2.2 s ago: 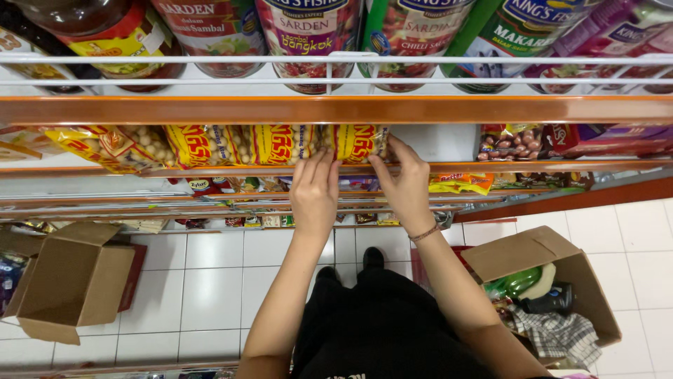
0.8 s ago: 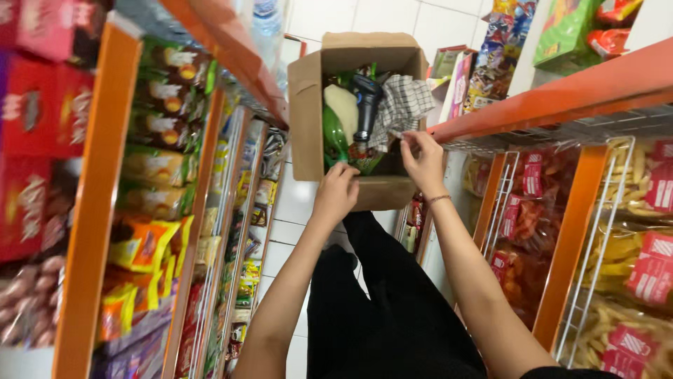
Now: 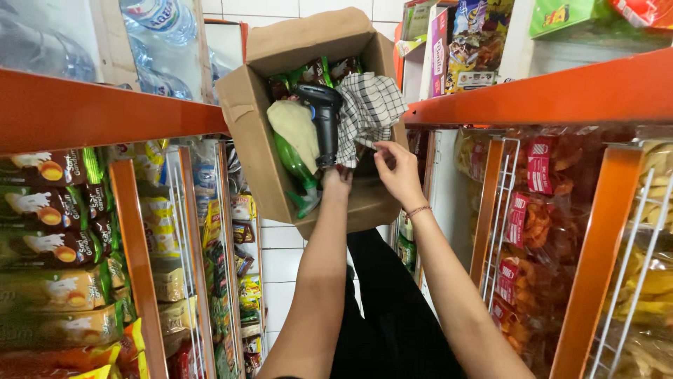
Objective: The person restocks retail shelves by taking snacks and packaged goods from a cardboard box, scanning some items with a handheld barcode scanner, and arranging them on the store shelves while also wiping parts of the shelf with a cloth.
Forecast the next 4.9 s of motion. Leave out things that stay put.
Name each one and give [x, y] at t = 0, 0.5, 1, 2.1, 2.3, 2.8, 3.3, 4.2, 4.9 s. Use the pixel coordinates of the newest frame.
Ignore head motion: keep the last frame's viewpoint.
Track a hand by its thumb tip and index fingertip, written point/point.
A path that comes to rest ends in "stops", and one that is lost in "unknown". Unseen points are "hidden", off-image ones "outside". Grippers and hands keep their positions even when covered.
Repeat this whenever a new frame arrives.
Golden City chocolate balls packet: hidden [359, 177] [378, 178] hidden hidden [364, 275] [377, 235] hidden [472, 173]
pale green cloth: [294, 128] [294, 128] [294, 128] [360, 233] [322, 241] [254, 291] outside [334, 331] [326, 164]
left hand: [336, 154]/[338, 156] [360, 183]/[362, 184] [324, 158]/[319, 167] [358, 265]/[383, 227] [360, 282]/[356, 222] [266, 309]/[288, 263] outside [357, 341]/[313, 262] [311, 149]/[321, 150]
right hand: [377, 154]/[376, 144] [374, 154]/[378, 145] [382, 167]/[375, 162] [387, 225]/[354, 193] [391, 231]/[352, 197] [538, 258]/[419, 177] [410, 251]/[380, 198] [381, 251]/[332, 219] [499, 166]/[492, 138]

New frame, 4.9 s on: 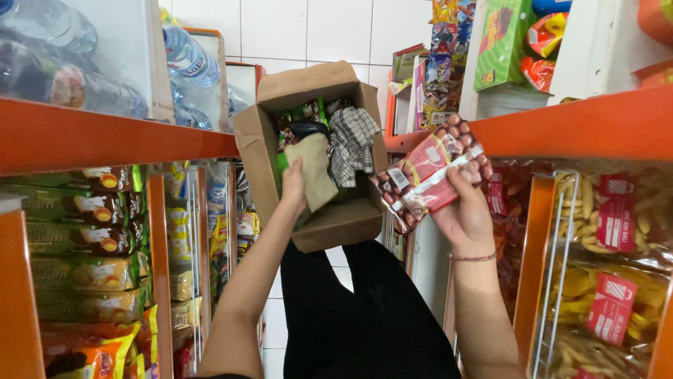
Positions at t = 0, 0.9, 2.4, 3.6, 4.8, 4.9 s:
Golden City chocolate balls packet: [431, 174] [422, 185] [373, 188] [351, 253] [425, 164] [419, 159]
pale green cloth: [312, 171] [290, 148] stops
checkered cloth: [353, 142] [345, 136] [315, 247] [301, 234] [347, 132] [347, 132]
left hand: [298, 158]/[309, 159] [337, 142]/[337, 123] [354, 260]/[350, 245] [341, 276]/[326, 225] [335, 138]/[333, 130] [325, 135]/[318, 126]
right hand: [451, 168]/[447, 145] [438, 176]/[439, 170] [429, 174]/[381, 152] [360, 216]/[327, 203] [456, 141]/[416, 130] [447, 137]/[409, 125]

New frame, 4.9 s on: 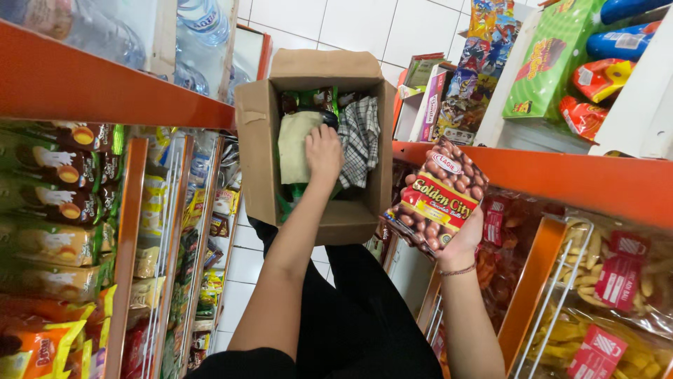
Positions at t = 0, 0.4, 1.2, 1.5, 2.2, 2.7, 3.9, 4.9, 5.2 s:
Golden City chocolate balls packet: [439, 198] [437, 204] [394, 149] [398, 141] [417, 152] [395, 169] outside outside outside
pale green cloth: [298, 145] [284, 151] [327, 210] [327, 210] [327, 210] [327, 210] hidden hidden hidden
black handheld barcode scanner: [327, 118] [312, 118] [299, 161] [338, 234] [310, 139] [308, 131] [296, 150] stops
left hand: [333, 145]/[328, 134] [331, 143]/[300, 131] [323, 189]/[314, 176] [348, 261]/[337, 221] [316, 174]/[292, 133] [330, 151]/[320, 135] outside outside outside
right hand: [473, 180]/[435, 160] [430, 182]/[408, 179] [398, 158]/[398, 143] [400, 152]/[404, 132] [417, 163]/[427, 143] [404, 186]/[405, 173] outside outside outside

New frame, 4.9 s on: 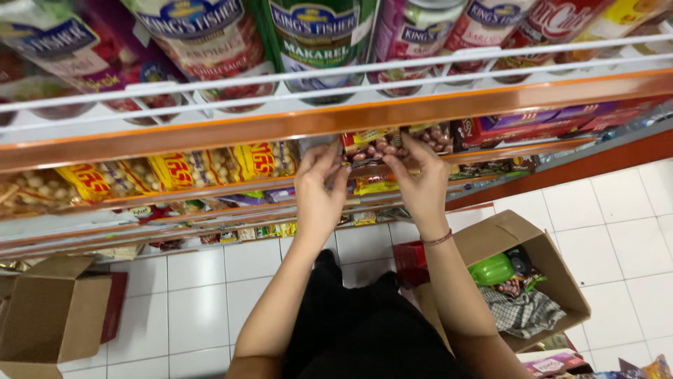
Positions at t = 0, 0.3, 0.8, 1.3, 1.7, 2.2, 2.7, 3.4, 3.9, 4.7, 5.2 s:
Golden City chocolate balls packet: [372, 145] [367, 153] [366, 152] [369, 192] [369, 192] [369, 192] [369, 192] [369, 192] [369, 192] [369, 192] hidden
Golden City chocolate balls packet: [511, 285] [511, 285] [511, 285] [511, 285] [511, 285] [511, 285] [523, 293] [569, 305] [563, 284] [435, 217] [375, 176]
left hand: [347, 168]/[340, 138] [342, 164]/[339, 143] [338, 161]/[338, 139] [436, 232]/[461, 222] [518, 297]/[534, 293] [500, 306]/[509, 300] [505, 293]/[520, 288] [553, 322]/[570, 306] [568, 279]/[562, 252] [425, 257]/[397, 187] [367, 213]/[343, 168]
right hand: [388, 155]/[402, 131] [391, 156]/[397, 138] [387, 157]/[395, 139] [453, 219]/[468, 199] [544, 309]/[557, 302] [547, 332]/[551, 327] [521, 328]/[518, 323] [555, 307]/[553, 300] [586, 287]/[579, 275] [418, 239]/[436, 197] [394, 203]/[403, 167]

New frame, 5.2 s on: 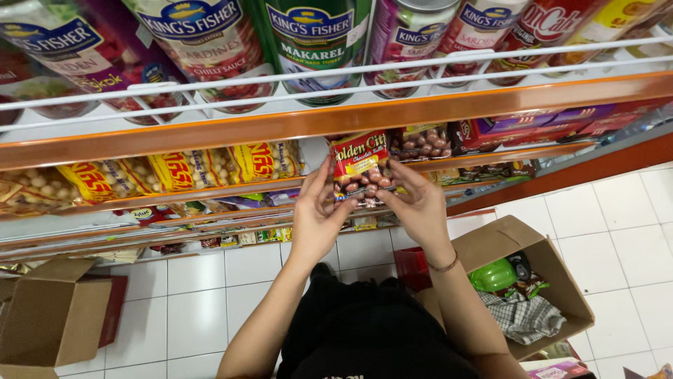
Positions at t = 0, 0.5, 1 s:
left hand: [353, 202]/[331, 158] [355, 179]/[343, 168] [346, 175]/[345, 165]
right hand: [380, 193]/[390, 160] [384, 175]/[392, 171] [382, 178]/[383, 164]

